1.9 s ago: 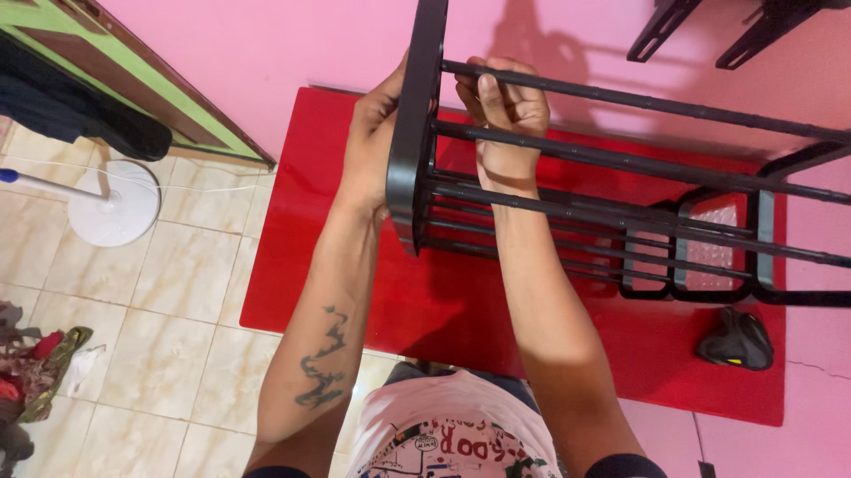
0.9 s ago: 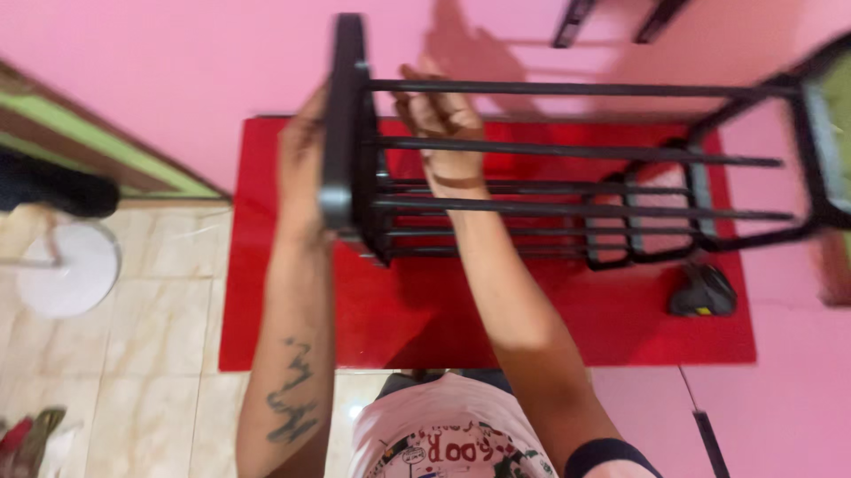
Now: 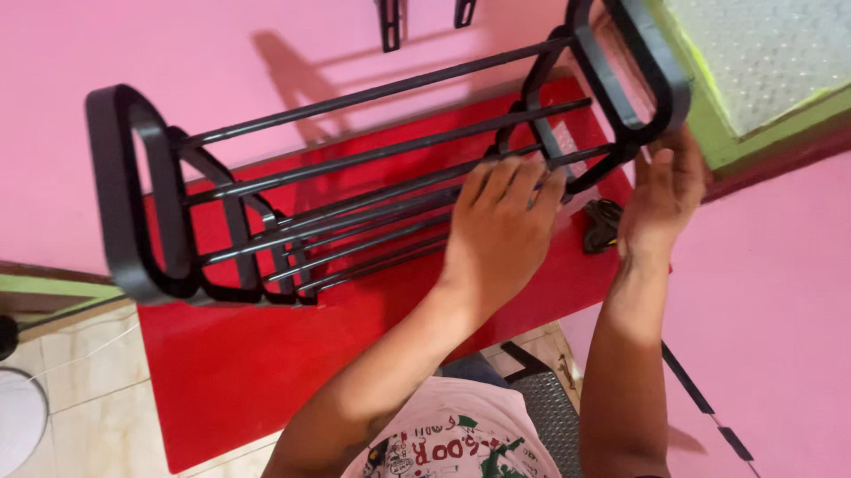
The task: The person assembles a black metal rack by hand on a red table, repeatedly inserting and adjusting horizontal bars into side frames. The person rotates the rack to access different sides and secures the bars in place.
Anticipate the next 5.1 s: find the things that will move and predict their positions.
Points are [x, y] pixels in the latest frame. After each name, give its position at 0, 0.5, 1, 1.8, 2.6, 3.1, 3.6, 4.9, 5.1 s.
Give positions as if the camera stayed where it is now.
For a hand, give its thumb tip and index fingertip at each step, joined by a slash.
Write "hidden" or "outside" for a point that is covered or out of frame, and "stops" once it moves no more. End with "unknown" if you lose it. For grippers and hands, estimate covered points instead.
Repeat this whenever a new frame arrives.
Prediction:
black metal rack: [392, 179] [384, 185] [386, 185] [385, 187] [407, 189] [413, 174] stops
left hand: [549, 201]/[557, 171] [601, 152]/[610, 127] [605, 143]/[607, 124] [612, 144]/[607, 133] [300, 132]/[316, 116] [212, 170]/[206, 135] [212, 148]/[207, 140] [191, 140]/[180, 128] [194, 133]/[177, 118]
right hand: [665, 150]/[674, 118] [654, 147]/[647, 121] [627, 159]/[649, 116] [603, 156]/[630, 104] [580, 170]/[612, 116] [585, 150]/[617, 108] [580, 155]/[612, 111] [592, 146]/[626, 93] [591, 146]/[622, 93]

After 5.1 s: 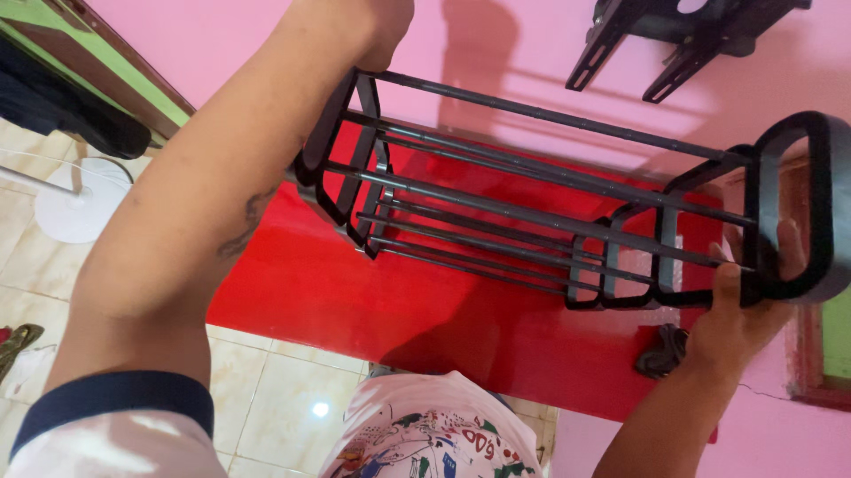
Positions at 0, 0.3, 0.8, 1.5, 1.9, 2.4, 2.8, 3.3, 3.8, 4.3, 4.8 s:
black metal rack: [521, 186] [524, 188] [521, 187] [530, 195] [523, 200] [527, 206] [518, 200] stops
left hand: [370, 55]/[363, 34] [390, 45]/[377, 12] outside [260, 82]/[331, 71] [257, 84]/[333, 93] [242, 87]/[271, 52] [533, 201]/[538, 167] [687, 209]/[685, 213] [687, 205]/[682, 213] [672, 208]/[671, 214] [707, 224]/[720, 196]
right hand: [723, 259]/[789, 227] [727, 261]/[783, 229] [728, 280]/[794, 251] [839, 326]/[796, 223] [840, 316]/[786, 213] [836, 329]/[789, 223] [831, 336]/[794, 234] [819, 328]/[790, 232] [815, 328]/[792, 229] [821, 329]/[791, 231] [814, 329]/[788, 229]

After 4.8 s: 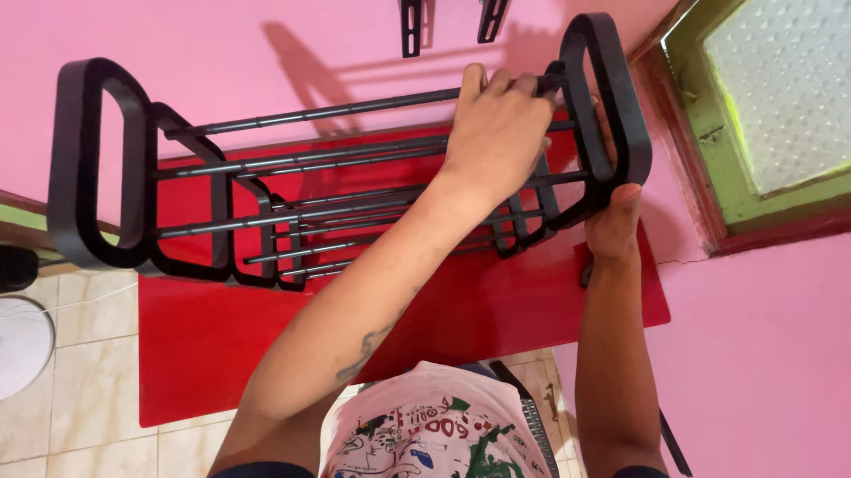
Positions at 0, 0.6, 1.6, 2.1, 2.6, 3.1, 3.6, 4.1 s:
black metal rack: [372, 175] [376, 173] [375, 173] [376, 170] [378, 170] [381, 173] [389, 172] [378, 173]
left hand: [538, 136]/[538, 108] [527, 255]/[546, 223] [577, 190]/[568, 168] [563, 188]/[564, 177] [523, 143]/[533, 122] [542, 133]/[543, 134] [551, 74]/[534, 68] [523, 73]/[523, 80]
right hand: [636, 192]/[605, 114] [641, 197]/[618, 119] [654, 183]/[610, 125] [655, 187]/[608, 128] [704, 168]/[623, 117] [677, 154]/[613, 122] [694, 111]/[624, 97] [658, 106]/[597, 91]

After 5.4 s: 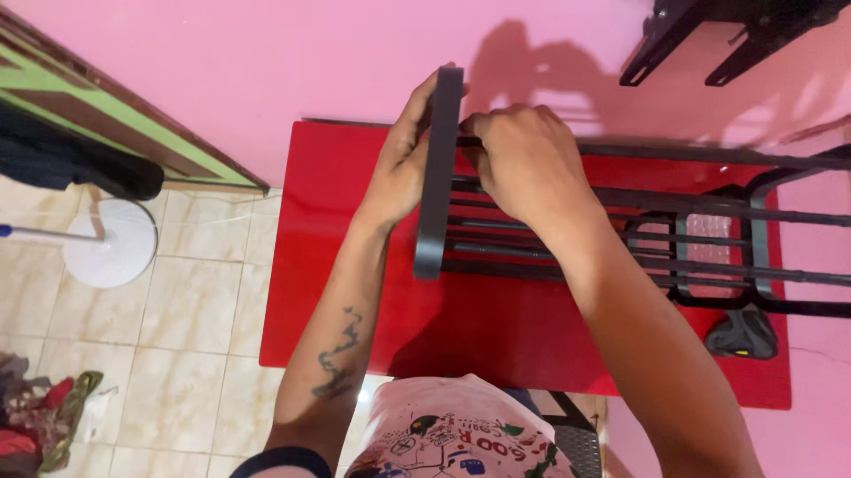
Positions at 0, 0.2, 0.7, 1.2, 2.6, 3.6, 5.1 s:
black metal rack: [638, 223] [631, 217] [624, 215] [627, 213] [630, 221] [584, 217] [613, 243]
left hand: [442, 129]/[446, 69] [435, 142]/[443, 75] [435, 128]/[448, 79] [429, 111]/[437, 84] [427, 150]/[451, 96] [357, 171]/[377, 111] [771, 297]/[808, 263]
right hand: [478, 146]/[467, 134] [480, 146]/[465, 141] [483, 151]/[472, 140] [471, 137]/[467, 127] [479, 148]/[469, 144] [442, 206]/[443, 197] outside

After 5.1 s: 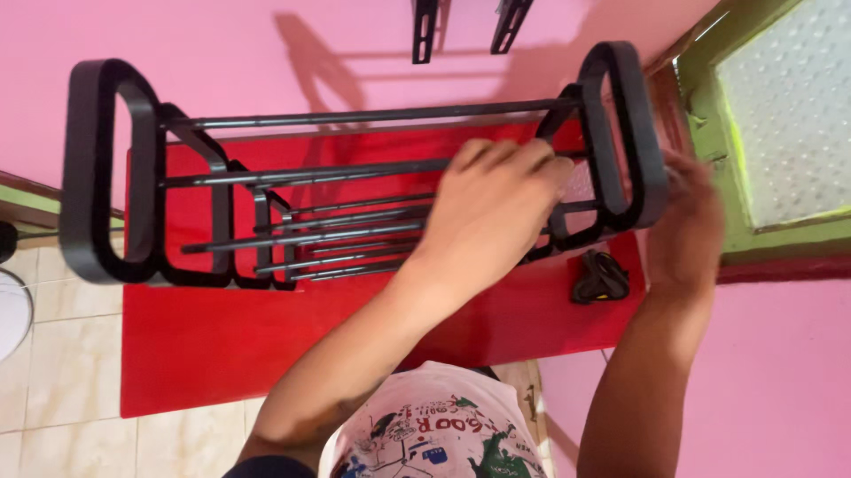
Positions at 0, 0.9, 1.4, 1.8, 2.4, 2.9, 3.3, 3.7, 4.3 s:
black metal rack: [379, 193] [409, 186] [405, 188] [404, 181] [384, 188] [389, 185] [374, 199] [351, 204] [332, 205]
left hand: [536, 215]/[553, 179] [579, 158]/[601, 143] [591, 157]/[598, 132] [583, 197]/[594, 181] [518, 201]/[521, 195] [510, 207]/[514, 197] [334, 301]/[325, 298] [203, 298]/[137, 285] [219, 280]/[204, 259]
right hand: [701, 171]/[666, 151] [622, 160]/[622, 136] [612, 163]/[610, 155] [625, 158]/[621, 140] [566, 196]/[561, 183] [571, 206]/[567, 201] [458, 307]/[456, 305] [286, 290]/[286, 262] [271, 259]/[266, 246]

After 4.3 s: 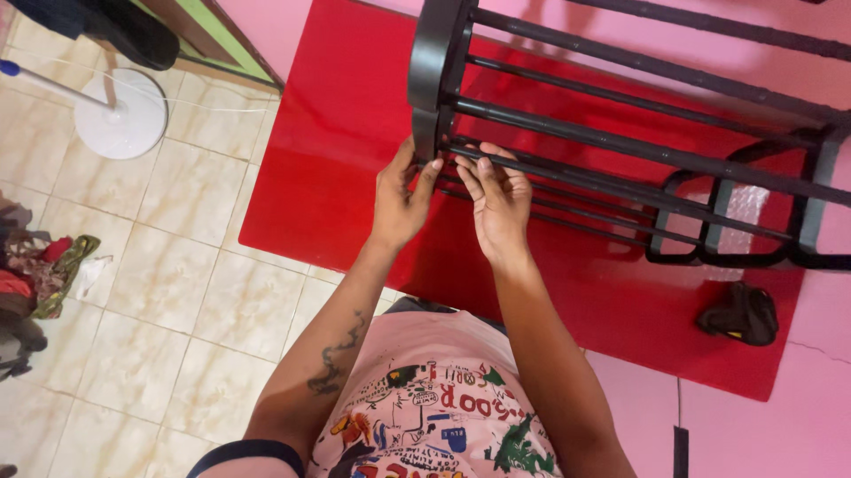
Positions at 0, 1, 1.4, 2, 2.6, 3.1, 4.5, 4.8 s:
black metal rack: [625, 133] [626, 123] [629, 120] [646, 133] [649, 116] [648, 122] stops
left hand: [437, 162]/[433, 133] [433, 159]/[428, 130] [437, 163]/[429, 130] [449, 169]/[439, 127] [411, 149]/[429, 113] [464, 99]/[465, 93] [455, 115]/[460, 112] [465, 69]/[459, 76]
right hand: [483, 163]/[483, 147] [486, 158]/[483, 144] [487, 156]/[484, 145] [485, 156]/[483, 146] [490, 157]/[494, 137] [491, 113]/[496, 102] [482, 127]/[483, 111] [505, 117]/[517, 97]

